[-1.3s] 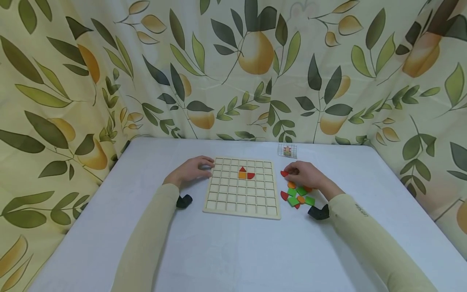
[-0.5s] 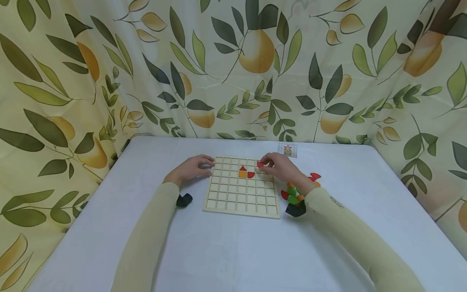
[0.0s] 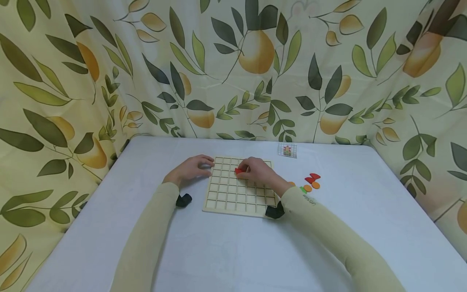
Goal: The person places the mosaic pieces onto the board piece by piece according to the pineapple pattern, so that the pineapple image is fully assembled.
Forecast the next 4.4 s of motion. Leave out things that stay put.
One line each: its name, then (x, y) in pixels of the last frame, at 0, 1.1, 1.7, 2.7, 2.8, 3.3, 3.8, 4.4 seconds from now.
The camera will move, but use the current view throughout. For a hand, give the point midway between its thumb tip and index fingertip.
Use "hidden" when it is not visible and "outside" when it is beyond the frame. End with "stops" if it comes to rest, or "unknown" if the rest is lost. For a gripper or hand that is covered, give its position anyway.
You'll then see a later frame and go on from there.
right hand: (246, 173) (241, 175) (240, 175) (255, 167) (261, 165) (287, 166) (303, 172) (311, 183)

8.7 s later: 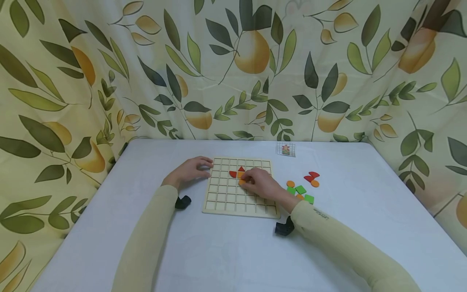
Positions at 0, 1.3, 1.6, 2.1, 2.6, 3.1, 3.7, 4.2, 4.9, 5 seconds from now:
right hand: (249, 182) (248, 182) (247, 182) (247, 182) (247, 182) (261, 176) (303, 172) (324, 176) (321, 174) (320, 174)

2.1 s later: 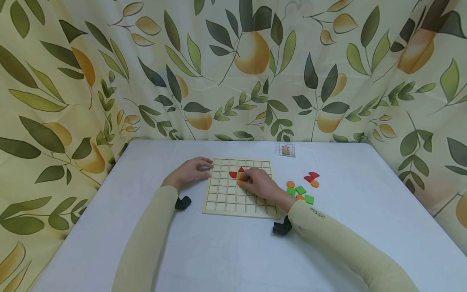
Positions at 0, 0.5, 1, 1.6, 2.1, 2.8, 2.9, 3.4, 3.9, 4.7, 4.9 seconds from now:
red quarter-circle mosaic piece: (314, 174) (314, 174) (314, 174) (314, 174) (314, 174) (312, 174) (311, 173) (306, 170) (301, 169) (297, 167) (291, 166)
right hand: (248, 182) (248, 182) (262, 176) (303, 172) (324, 176) (321, 175) (320, 174) (315, 171) (309, 170) (302, 168) (297, 168)

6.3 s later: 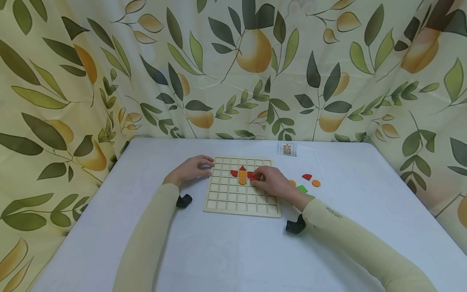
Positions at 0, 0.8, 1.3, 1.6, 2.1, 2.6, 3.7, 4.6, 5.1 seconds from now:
red quarter-circle mosaic piece: (307, 177) (307, 177) (307, 177) (307, 177) (307, 177) (307, 177) (303, 175) (297, 174) (297, 175)
right hand: (259, 180) (257, 181) (256, 182) (257, 181) (284, 172) (312, 174) (310, 174) (306, 174) (306, 175)

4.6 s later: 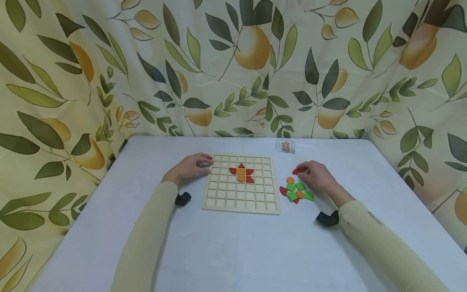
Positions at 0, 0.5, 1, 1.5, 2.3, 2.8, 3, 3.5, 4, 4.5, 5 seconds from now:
red quarter-circle mosaic piece: (296, 171) (295, 172) (297, 173) (295, 173) (296, 175) (294, 174) (293, 174) (292, 172) (282, 166) (246, 171) (234, 177)
right hand: (304, 172) (305, 172) (309, 171) (303, 174) (304, 173) (303, 174) (301, 174) (300, 171) (291, 167) (254, 171) (240, 177)

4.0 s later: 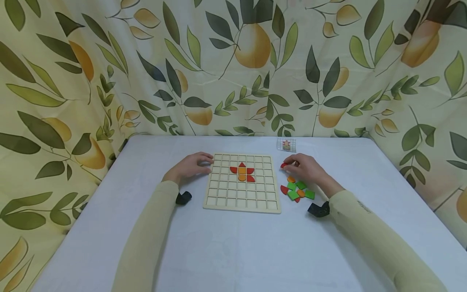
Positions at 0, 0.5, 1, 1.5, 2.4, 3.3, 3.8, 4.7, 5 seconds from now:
red quarter-circle mosaic piece: (283, 165) (247, 170) (234, 176) stops
right hand: (292, 166) (254, 170) (241, 176) (240, 177) (241, 178) (294, 172) (308, 180) (309, 185) (309, 184)

